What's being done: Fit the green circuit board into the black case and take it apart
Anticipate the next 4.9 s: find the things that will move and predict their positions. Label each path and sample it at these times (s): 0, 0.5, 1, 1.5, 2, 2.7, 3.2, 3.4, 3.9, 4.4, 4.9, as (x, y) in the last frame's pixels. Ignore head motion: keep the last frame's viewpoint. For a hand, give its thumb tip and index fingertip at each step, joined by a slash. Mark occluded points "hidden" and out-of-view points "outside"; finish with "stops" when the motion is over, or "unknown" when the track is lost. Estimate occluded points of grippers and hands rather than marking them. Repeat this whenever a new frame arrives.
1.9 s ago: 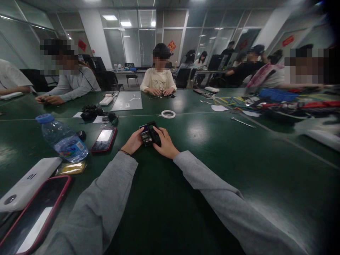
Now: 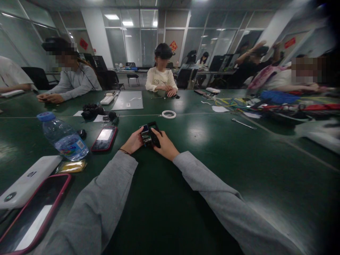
left hand: (144, 128)/(150, 130) (145, 128)/(150, 130) (144, 127)/(149, 129) (148, 132)/(148, 129) (149, 132)/(148, 129) (149, 133)/(149, 129) (151, 135)/(150, 129) (150, 137)/(150, 128) (150, 137)/(149, 128) (149, 131)/(150, 128) (148, 130)/(150, 128)
right hand: (155, 146)/(152, 129) (155, 145)/(157, 126) (154, 146)/(156, 127) (155, 146)/(153, 128) (155, 145)/(153, 128) (151, 143)/(158, 125) (157, 135)/(158, 129) (157, 135)/(158, 129) (159, 133)/(159, 128) (159, 133)/(159, 128) (163, 131)/(164, 125)

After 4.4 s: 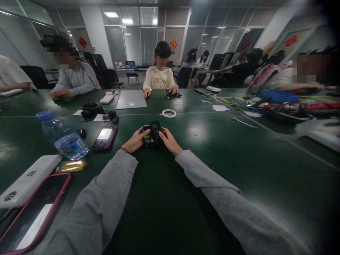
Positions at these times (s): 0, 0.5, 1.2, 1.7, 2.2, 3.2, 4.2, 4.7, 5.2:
green circuit board with small screen: (148, 137) (147, 136) (144, 133) (145, 134) (144, 133) (148, 129) (141, 132) (138, 135) (138, 135)
left hand: (149, 130)/(150, 127) (148, 129)/(150, 127) (140, 123)/(147, 128) (140, 124)/(147, 128) (138, 124)/(148, 128) (152, 128)/(153, 122) (136, 122)/(143, 126) (134, 123)/(141, 125) (135, 124)/(141, 125)
right hand: (160, 132)/(159, 127) (164, 130)/(165, 124) (165, 130)/(165, 128) (165, 131)/(165, 128) (153, 138)/(154, 128) (153, 139)/(155, 128) (154, 137)/(156, 129) (158, 139)/(160, 129) (159, 135)/(161, 129)

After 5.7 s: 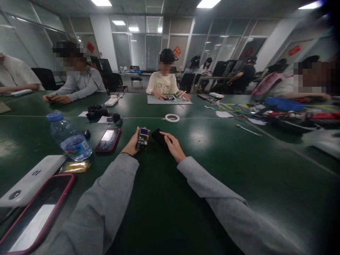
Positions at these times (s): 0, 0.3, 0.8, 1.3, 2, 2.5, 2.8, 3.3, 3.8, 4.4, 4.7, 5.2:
green circuit board with small screen: (143, 139) (142, 139) (142, 139) (143, 139) (146, 139) (148, 136) (149, 136) (142, 137) stops
black plastic case: (159, 137) (161, 137) (162, 138) (163, 137) (165, 139) (165, 139) (165, 139) (163, 140) (190, 140) (160, 140) (161, 139) (163, 142)
left hand: (140, 127)/(146, 128) (139, 128)/(145, 127) (138, 127)/(144, 128) (139, 127)/(145, 127) (140, 126)/(147, 125) (142, 127)/(150, 127) (146, 129)/(153, 130) (136, 126)/(146, 130) (137, 126)/(145, 129) (139, 127)/(147, 130) stops
right hand: (166, 136)/(161, 133) (159, 145)/(162, 132) (167, 137)/(165, 133) (169, 138)/(166, 135) (144, 150)/(151, 136) (151, 145)/(157, 134) (151, 144)/(156, 133) (160, 146)/(168, 132) (189, 145)/(196, 136) (161, 146)/(164, 135) (160, 146)/(165, 134) (164, 149)/(167, 137)

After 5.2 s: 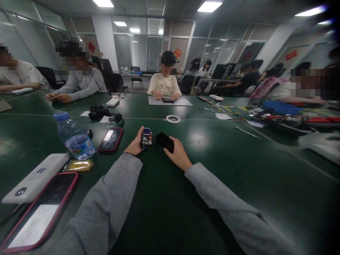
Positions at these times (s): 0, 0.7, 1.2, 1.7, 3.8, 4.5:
green circuit board with small screen: (147, 138) (146, 138) (147, 138) (147, 139) (145, 137) (155, 135)
left hand: (143, 127)/(150, 131) (143, 127)/(150, 131) (143, 127)/(150, 131) (142, 126)/(150, 131) (139, 127)/(148, 131) (144, 123)/(156, 126)
right hand: (166, 149)/(170, 137) (164, 145)/(166, 135) (162, 146)/(166, 135) (164, 145)/(166, 133) (259, 157)/(280, 142) (152, 140)/(159, 129)

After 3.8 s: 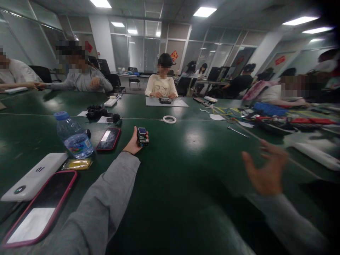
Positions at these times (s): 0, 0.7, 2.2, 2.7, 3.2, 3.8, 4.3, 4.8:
green circuit board with small screen: (142, 137) (152, 135) hidden hidden hidden (158, 137) stops
black plastic case: hidden hidden hidden hidden (202, 139) (158, 138) (156, 137) (155, 135)
left hand: (136, 127)/(146, 130) (141, 123)/(153, 126) (145, 132)/(148, 131) (145, 132)/(149, 131) (145, 130)/(149, 130) (151, 133)/(151, 130) stops
right hand: (244, 153)/(262, 140) (149, 139)/(156, 129) unknown

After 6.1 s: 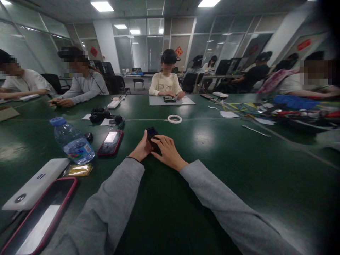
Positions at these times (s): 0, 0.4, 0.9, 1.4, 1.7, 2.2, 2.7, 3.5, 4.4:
green circuit board with small screen: (152, 137) (156, 140) (155, 140) (157, 142) (160, 139) (160, 139) (160, 139) (154, 141) (154, 141)
black plastic case: (152, 138) (156, 141) (155, 140) (157, 142) (160, 140) (160, 140) (160, 140) (154, 141) (154, 142)
left hand: (146, 130)/(158, 135) (149, 130)/(159, 135) (154, 134)/(158, 132) (157, 136)/(160, 134) (160, 141)/(158, 134) (159, 141)/(158, 134) (159, 141)/(157, 134) (147, 130)/(160, 135) (147, 130)/(160, 136)
right hand: (154, 152)/(152, 140) (155, 149)/(158, 133) (159, 142)/(161, 136) (161, 143)/(161, 136) (164, 141)/(165, 134) (163, 141)/(164, 134) (163, 141)/(164, 135) (155, 143)/(157, 138) (150, 150)/(156, 138)

